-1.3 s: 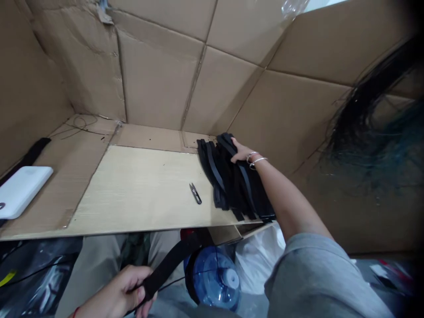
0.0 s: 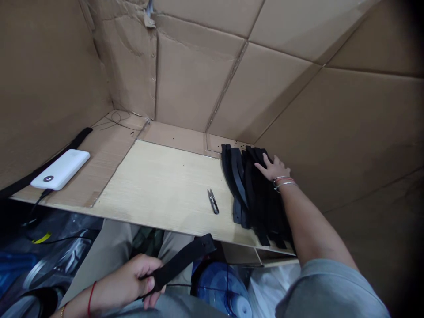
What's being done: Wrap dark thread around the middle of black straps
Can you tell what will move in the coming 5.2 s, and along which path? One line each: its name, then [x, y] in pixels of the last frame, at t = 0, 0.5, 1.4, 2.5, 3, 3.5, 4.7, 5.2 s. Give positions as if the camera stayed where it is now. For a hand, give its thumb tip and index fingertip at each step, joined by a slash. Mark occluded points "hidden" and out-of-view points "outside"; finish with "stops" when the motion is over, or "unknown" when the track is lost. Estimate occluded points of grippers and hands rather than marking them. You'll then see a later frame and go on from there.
long black strap: [162, 276] [161, 260] [153, 238] [159, 249] [161, 263] [162, 261] [149, 249] [149, 299]
dark thread: [179, 285] [176, 273] [158, 251] [168, 242] [164, 243] [165, 246] [149, 266] [150, 279]
left hand: [169, 279]/[160, 294] [162, 263]/[159, 274] [156, 238]/[161, 228] [153, 253]/[159, 238] [153, 270]/[167, 238] [152, 266]/[163, 264] [147, 253]/[153, 242] [150, 314]/[153, 282]
right hand: [255, 162]/[264, 154] [239, 163]/[242, 154] [156, 255]/[148, 256] [172, 239]/[165, 246] [162, 243]/[153, 246] [168, 240]/[163, 247] [152, 266]/[153, 291] [146, 279]/[156, 287]

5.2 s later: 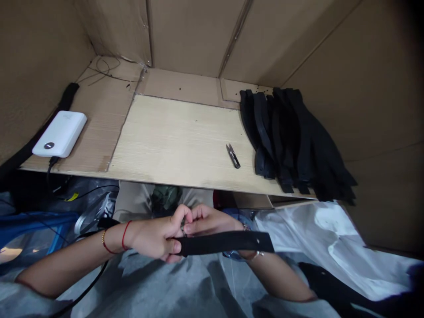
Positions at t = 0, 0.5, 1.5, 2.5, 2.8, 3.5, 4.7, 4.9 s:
long black strap: [187, 246] [182, 245] [185, 243] [183, 232] [179, 226] [183, 224] [183, 226] [182, 233]
dark thread: [184, 230] hidden hidden [180, 223] hidden hidden [196, 227] [197, 232]
left hand: [190, 256]/[187, 232] [172, 246]/[187, 227] [180, 247]/[188, 226] [186, 237]/[176, 235] [188, 225]/[180, 226] [186, 226]/[183, 220] [175, 228]/[178, 226] [177, 234]/[177, 233]
right hand: [180, 230]/[189, 235] [176, 233]/[178, 236] [178, 230]/[187, 229] [180, 219]/[183, 227] [177, 237]/[181, 230] [190, 229]/[184, 217] [206, 226]/[211, 241] [213, 219]/[224, 232]

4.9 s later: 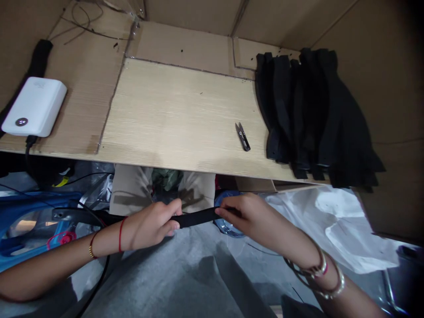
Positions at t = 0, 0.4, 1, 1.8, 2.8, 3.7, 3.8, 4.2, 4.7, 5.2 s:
long black strap: [184, 220] [178, 202] [177, 205] [183, 258] [184, 247] [190, 243] [191, 241] [189, 235] stops
dark thread: [200, 219] [204, 227] [195, 254] [201, 231] [189, 210] [190, 212] [189, 208] [183, 206] [187, 209] [191, 211]
left hand: [178, 220]/[178, 220] [175, 203]/[173, 203] [179, 207]/[171, 202] [183, 259]/[190, 230] [179, 247]/[184, 241] [184, 245]/[186, 230] [185, 244]/[186, 231] [183, 240]/[184, 227] [186, 240]/[183, 245] [185, 244]/[188, 223]
right hand: [218, 206]/[229, 220] [222, 246]/[231, 273] [208, 305]/[241, 300] [206, 213]/[220, 232] [195, 197]/[204, 209] [192, 197]/[203, 204] [192, 195]/[202, 203] [183, 195]/[192, 202] [177, 214]/[184, 219] [195, 195]/[206, 204]

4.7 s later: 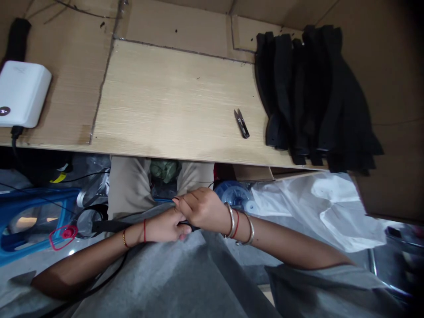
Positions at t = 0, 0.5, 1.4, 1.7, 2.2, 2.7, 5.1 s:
long black strap: [186, 226] [187, 224] [183, 227] [176, 208] [165, 192] [165, 199] [165, 207]
dark thread: [187, 197] [191, 199] [182, 208] [179, 207] [172, 205] [173, 204] [189, 200]
left hand: [186, 228]/[184, 232] [185, 231]/[188, 212] [187, 231]/[178, 239] [177, 208]/[178, 220] [160, 189]/[173, 182] [158, 196]/[176, 194] [158, 204]/[176, 217]
right hand: [176, 202]/[184, 208] [194, 184]/[205, 192] [185, 199]/[193, 209] [177, 227]/[175, 189] [177, 209]/[176, 217] [177, 202]/[177, 208] [170, 205]/[174, 204]

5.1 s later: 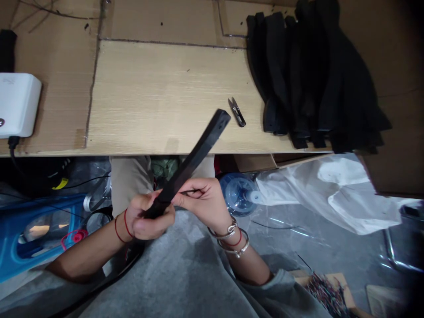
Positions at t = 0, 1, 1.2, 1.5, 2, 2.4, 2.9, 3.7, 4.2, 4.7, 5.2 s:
long black strap: [162, 201] [179, 198] [178, 195] [179, 192] [180, 198] [168, 192] [166, 193] [172, 198] [174, 200] [182, 204] [178, 194]
dark thread: [185, 193] [182, 206] [183, 205] [186, 207] [188, 206] [191, 208] [183, 206] [175, 210] [178, 212] [185, 209] [182, 205]
left hand: [154, 200]/[173, 211] [181, 202]/[174, 194] [182, 198]/[172, 190] [183, 194]/[171, 188] [184, 199]/[172, 193] [169, 193]/[157, 189] [167, 192]/[154, 189] [172, 198]/[161, 194] [172, 200]/[164, 198] [182, 206]/[170, 202] [179, 195]/[165, 192]
right hand: [167, 199]/[172, 199] [182, 210]/[198, 223] [189, 209]/[209, 225] [192, 213]/[212, 228] [195, 204]/[212, 219] [207, 208]/[222, 222] [195, 210]/[195, 224] [175, 209]/[173, 225] [178, 208]/[182, 225] [184, 199]/[187, 210] [182, 205]/[192, 222]

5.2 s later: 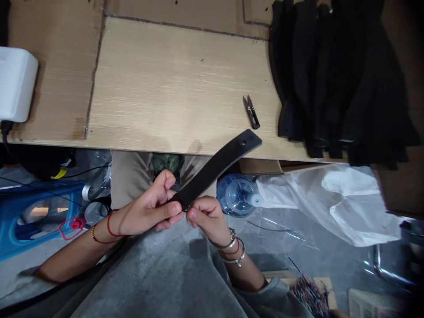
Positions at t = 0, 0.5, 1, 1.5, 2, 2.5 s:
long black strap: [182, 200] [183, 213] [182, 250] [185, 258] [183, 263] [182, 266]
dark thread: [185, 210] [183, 218] [206, 197] [204, 201] [206, 207] [206, 205]
left hand: [184, 201]/[169, 195] [183, 218]/[174, 204] [181, 253]/[183, 232] [176, 243]/[167, 255] [168, 242]/[162, 255] [170, 258]/[169, 252]
right hand: [186, 210]/[194, 227] [178, 220]/[187, 185] [200, 257]/[187, 249] [196, 259]/[214, 275] [191, 280]/[228, 277] [194, 285]/[228, 273]

